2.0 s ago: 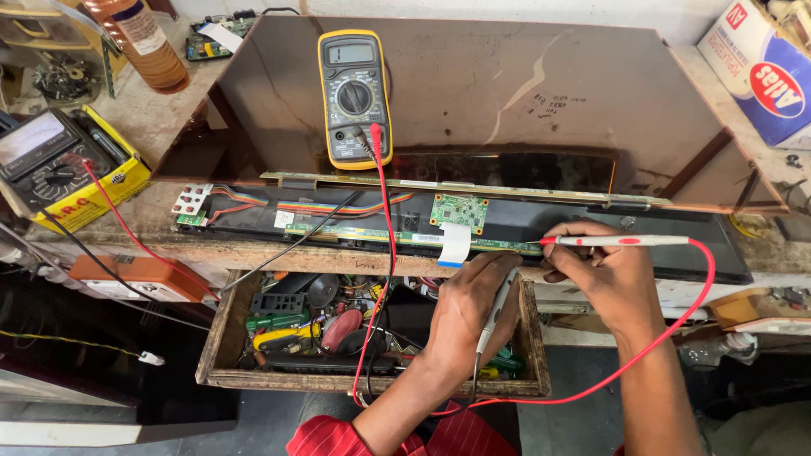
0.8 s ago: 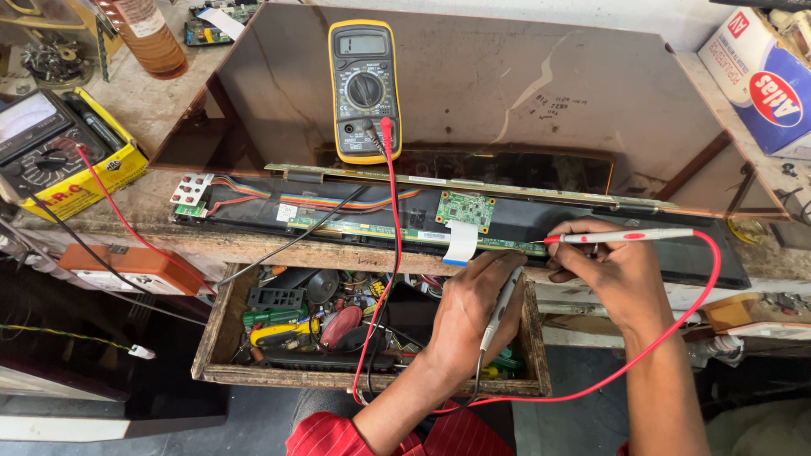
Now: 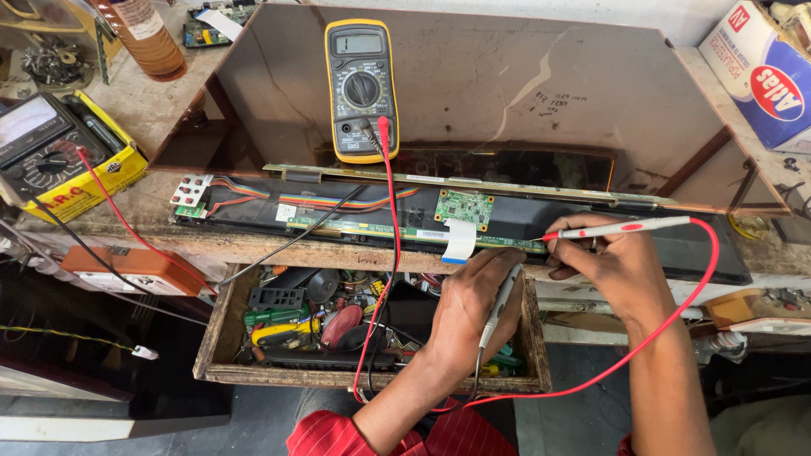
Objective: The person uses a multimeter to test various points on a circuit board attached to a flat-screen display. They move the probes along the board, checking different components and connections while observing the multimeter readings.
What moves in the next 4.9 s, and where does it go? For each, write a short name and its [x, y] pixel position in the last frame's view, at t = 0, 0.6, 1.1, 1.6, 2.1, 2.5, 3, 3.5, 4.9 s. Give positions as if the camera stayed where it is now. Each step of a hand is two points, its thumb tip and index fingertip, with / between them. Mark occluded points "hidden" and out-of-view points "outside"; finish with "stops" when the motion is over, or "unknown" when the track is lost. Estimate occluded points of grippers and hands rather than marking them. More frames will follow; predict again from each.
white multimeter probe with black lead: [498, 303] [495, 302] [498, 303] [498, 302] [498, 302] [500, 302] [498, 302] [498, 309] [499, 342]
left hand: [517, 280]/[519, 254] [518, 279]/[518, 253] [518, 278]/[519, 252] [518, 276]/[518, 251] [518, 278]/[518, 250] [519, 276]/[518, 251] [517, 277]/[519, 252] [520, 282]/[521, 256] [527, 314]/[529, 294]

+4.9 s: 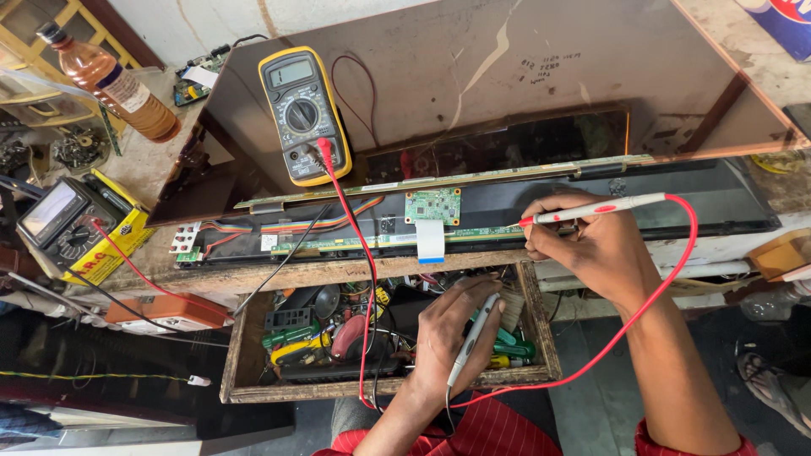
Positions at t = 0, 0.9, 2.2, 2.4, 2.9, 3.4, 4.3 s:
white multimeter probe with black lead: [473, 338] [472, 338] [478, 309] [479, 308] [478, 305] stops
left hand: [499, 305]/[497, 285] [498, 305]/[495, 285] [496, 273]/[496, 251] stops

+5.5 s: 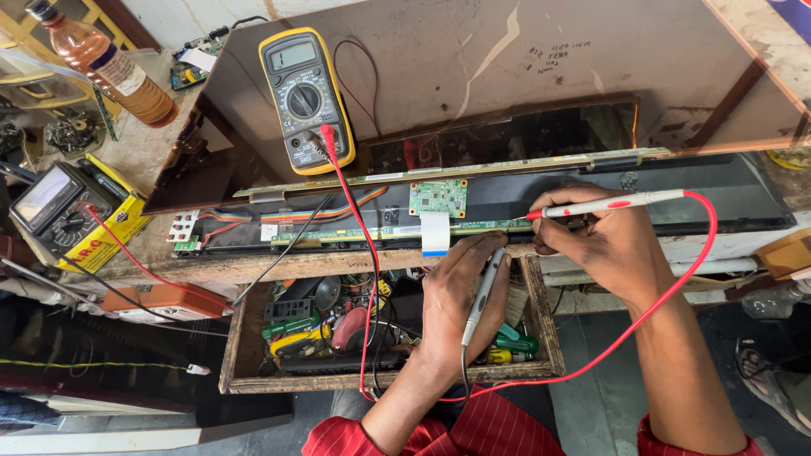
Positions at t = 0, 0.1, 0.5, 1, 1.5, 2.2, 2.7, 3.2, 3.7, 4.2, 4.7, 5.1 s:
white multimeter probe with red lead: [604, 204] [605, 204] [605, 205] [606, 203] [606, 205] [605, 205] [606, 205] [605, 206] [606, 206] [604, 208] [607, 208] [633, 223]
right hand: [541, 228]/[534, 215] [540, 228]/[533, 215] [541, 228]/[534, 214] [542, 229]/[535, 213] [541, 227]/[535, 214] [542, 228]/[535, 213] [542, 229]/[535, 214] [541, 229]/[535, 218] [542, 228]/[535, 214] [540, 230]/[535, 216] [541, 229]/[534, 215] [565, 219]/[561, 204]

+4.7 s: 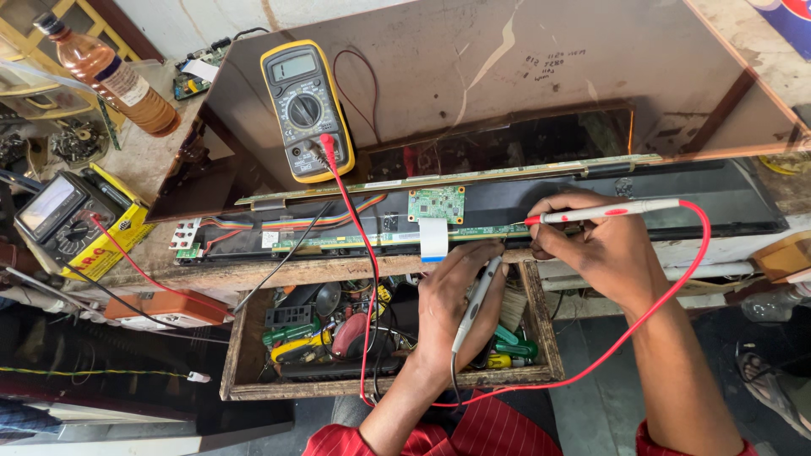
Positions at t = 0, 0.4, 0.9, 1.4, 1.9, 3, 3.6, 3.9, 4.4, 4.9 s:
white multimeter probe with red lead: [603, 212] [629, 226] [634, 237] [614, 248] stops
right hand: [538, 234]/[532, 219] [561, 224]/[558, 208] [574, 225]/[571, 210] [548, 233]/[544, 218] [543, 246]/[540, 226] stops

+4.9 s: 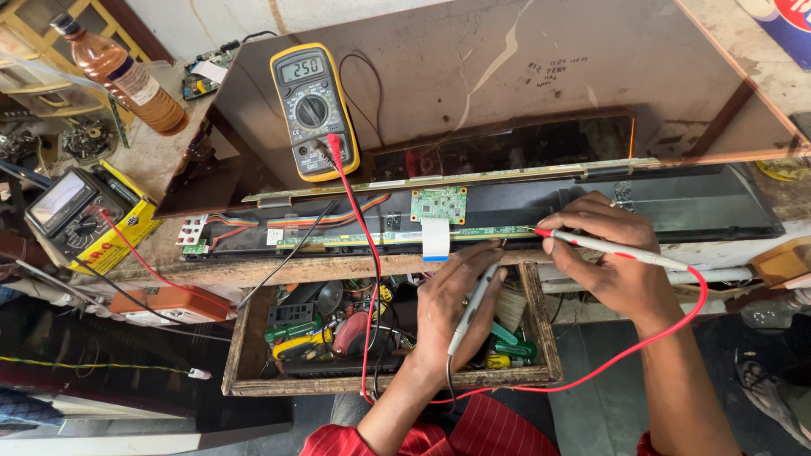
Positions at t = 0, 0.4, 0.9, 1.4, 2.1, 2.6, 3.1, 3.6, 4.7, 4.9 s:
white multimeter probe with red lead: [610, 248] [598, 252] [595, 257] stops
right hand: [545, 244]/[544, 225] [536, 249]/[534, 230] stops

